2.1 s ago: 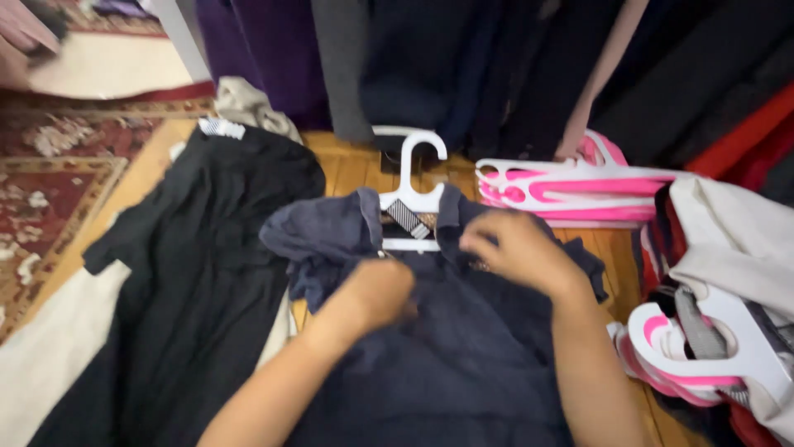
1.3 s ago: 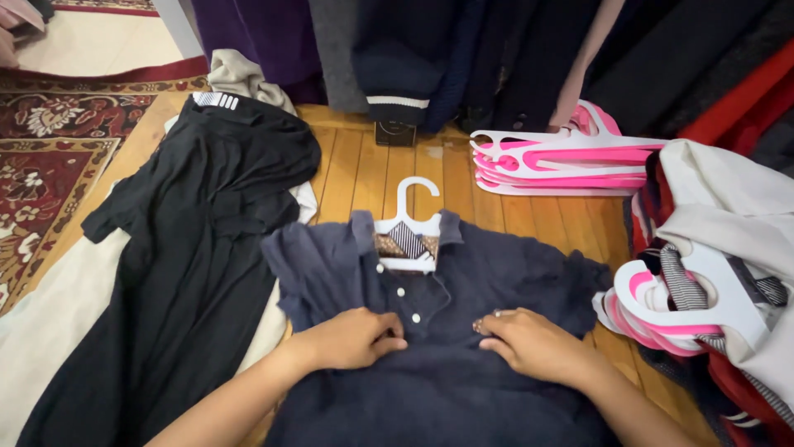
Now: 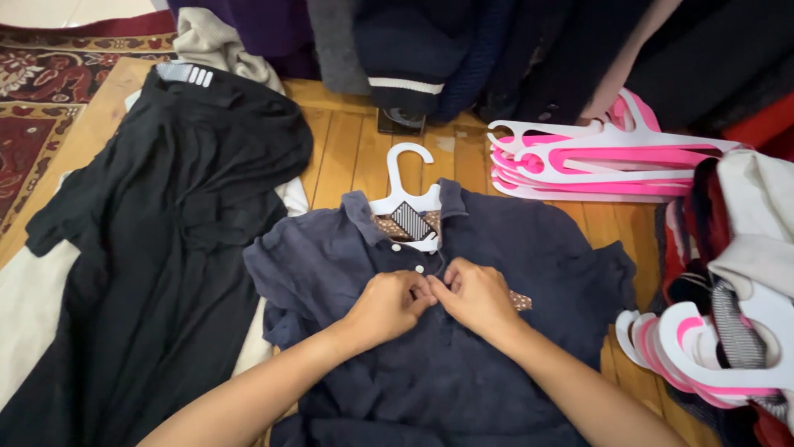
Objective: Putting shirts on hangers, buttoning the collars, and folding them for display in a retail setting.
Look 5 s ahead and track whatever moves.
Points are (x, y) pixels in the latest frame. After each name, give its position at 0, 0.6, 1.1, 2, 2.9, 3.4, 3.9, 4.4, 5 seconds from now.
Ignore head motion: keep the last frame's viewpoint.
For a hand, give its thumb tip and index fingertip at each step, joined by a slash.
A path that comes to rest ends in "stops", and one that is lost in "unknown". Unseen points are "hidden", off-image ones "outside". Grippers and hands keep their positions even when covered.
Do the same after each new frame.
left hand: (428, 305)/(423, 300) (429, 287)/(431, 282) (430, 295)/(433, 289) (431, 296)/(431, 289) (424, 293)/(424, 287) (433, 292)/(434, 277) (426, 290)/(413, 271) (420, 264)/(419, 264) (424, 275)/(421, 268)
right hand: (433, 285)/(450, 288) (447, 282)/(444, 272) (446, 289)/(448, 274) (449, 292)/(446, 277) (435, 300)/(440, 286) (440, 288)/(463, 281) (442, 288)/(448, 281) (431, 272)/(445, 258) (432, 265)/(439, 260)

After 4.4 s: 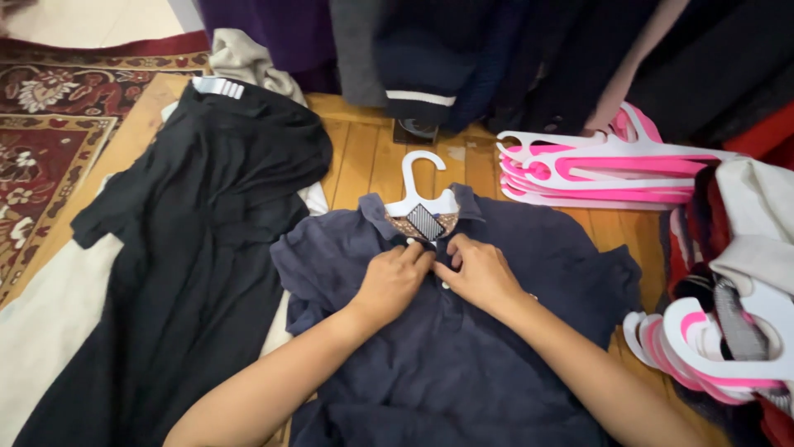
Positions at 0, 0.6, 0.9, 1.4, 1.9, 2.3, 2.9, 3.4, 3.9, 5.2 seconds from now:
left hand: (429, 258)/(428, 258) (433, 270)/(430, 264) (431, 272)/(429, 265) (428, 266)/(428, 260) (431, 266)/(430, 257) (426, 260)/(427, 253) (427, 258)/(429, 260) (422, 260)/(432, 256) (416, 248)/(415, 218) (413, 243)/(416, 235)
right hand: (439, 267)/(453, 255) (441, 259)/(448, 254) (436, 266)/(434, 259) (438, 266)/(438, 259) (436, 271)/(441, 262) (433, 266)/(437, 260) (439, 264)/(436, 267) (435, 269)/(431, 270) (442, 245)/(452, 245) (426, 248)/(429, 240)

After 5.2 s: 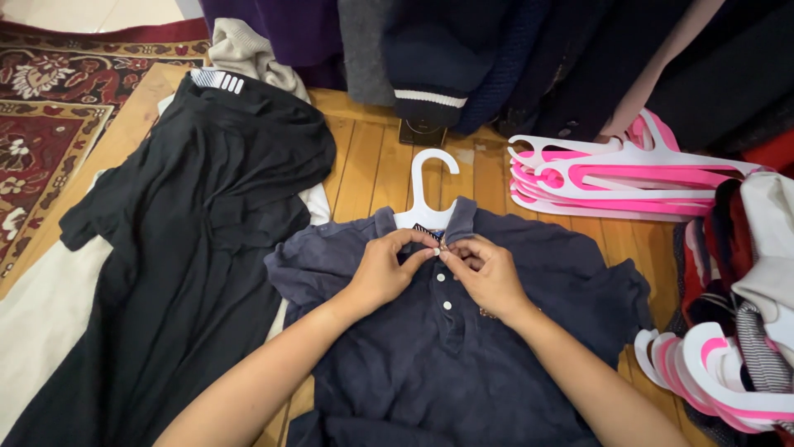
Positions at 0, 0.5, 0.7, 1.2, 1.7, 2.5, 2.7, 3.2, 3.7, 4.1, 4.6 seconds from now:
left hand: (431, 254)/(434, 245) (429, 257)/(431, 248) (430, 260)/(431, 251) (432, 258)/(431, 236) (427, 262)/(435, 233) (429, 256)/(447, 237) (431, 253)/(446, 255) (428, 254)/(433, 251) (423, 265)/(418, 252) stops
right hand: (443, 257)/(446, 250) (440, 263)/(440, 250) (443, 263)/(441, 251) (433, 265)/(437, 254) (437, 263)/(441, 255) (434, 268)/(441, 261) (436, 267)/(438, 265) (432, 267)/(435, 259) (437, 258)/(439, 248) stops

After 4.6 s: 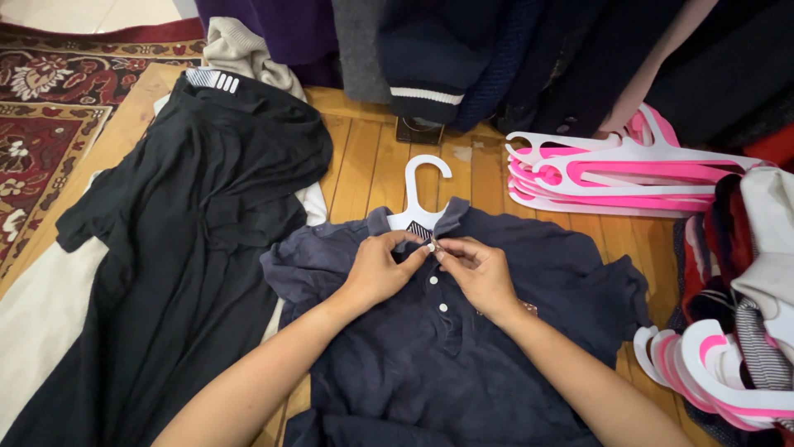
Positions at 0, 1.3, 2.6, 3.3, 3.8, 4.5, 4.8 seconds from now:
left hand: (422, 253)/(421, 247) (425, 252)/(429, 247) (431, 252)/(429, 240) (435, 255)/(433, 241) (429, 266)/(434, 250) (442, 271)/(470, 264) (437, 257)/(443, 245)
right hand: (436, 257)/(437, 242) (432, 260)/(442, 246) (441, 254)/(441, 248) (438, 257)/(441, 250) (433, 266)/(440, 258) (439, 263)/(452, 263) (443, 258)/(444, 253)

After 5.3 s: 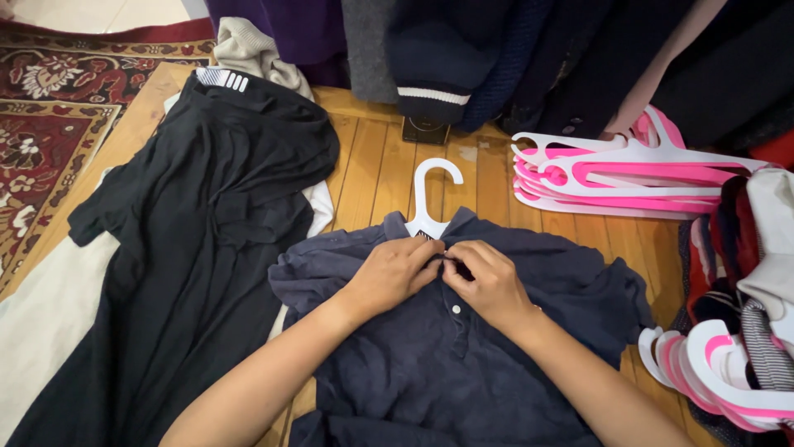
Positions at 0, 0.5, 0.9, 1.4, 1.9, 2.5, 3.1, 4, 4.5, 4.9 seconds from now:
navy polo shirt: (457, 351) (457, 351) (453, 351) (451, 351) (453, 356) (450, 347) (448, 344) (446, 341) (435, 345) (433, 350)
white plastic hanger: (423, 222) (423, 222) (423, 222) (423, 222) (423, 222) (423, 222) (416, 210) (472, 201) (437, 215) (437, 215)
left hand: (441, 259)/(441, 250) (440, 252)/(440, 242) (438, 264)/(439, 243) (408, 247)/(417, 205) (395, 241)/(406, 234) (395, 261)/(395, 252) (333, 250)/(316, 235) (223, 262)/(213, 266) (195, 263)/(196, 258) (214, 327)/(224, 258)
right hand: (450, 257)/(448, 254) (447, 253)/(446, 251) (444, 253)/(449, 238) (475, 230)/(474, 209) (462, 241)/(451, 211) (464, 250)/(469, 240) (473, 249)/(477, 201) (515, 235)/(517, 194) (437, 260)/(435, 228) (266, 346)/(238, 339)

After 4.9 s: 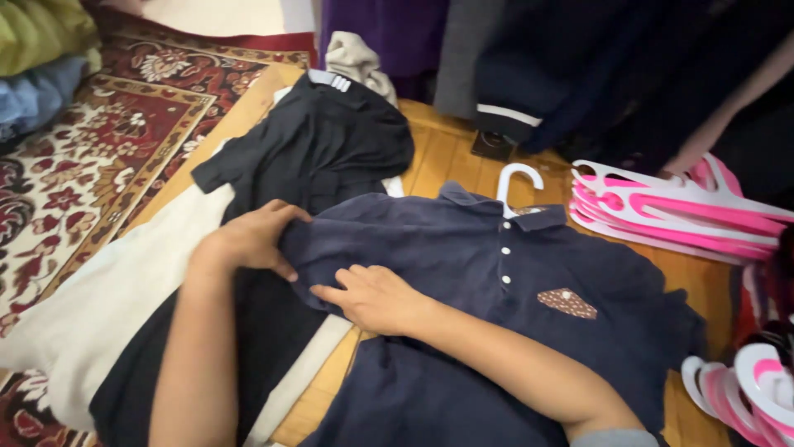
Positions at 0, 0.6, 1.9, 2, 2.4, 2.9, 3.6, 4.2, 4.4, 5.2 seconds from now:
white plastic hanger: (507, 211) (507, 211) (492, 208) (498, 205) (507, 204) (515, 202) stops
left hand: (290, 280)/(304, 222) (237, 256)/(244, 234) (440, 314)/(435, 269) (454, 374)/(479, 313) (432, 385)/(486, 345) (476, 228)/(487, 192) (483, 212)/(481, 205) (485, 220)/(476, 206) (479, 231)/(478, 213) (443, 185)/(441, 182)
right hand: (339, 300)/(317, 289) (297, 324)/(285, 310) (483, 196)/(495, 199) (499, 186)/(510, 195) (508, 179)/(520, 185) (534, 231)/(521, 210) (533, 230)/(525, 211) (539, 236)/(536, 225) (499, 226)/(501, 213) (550, 208)/(546, 201)

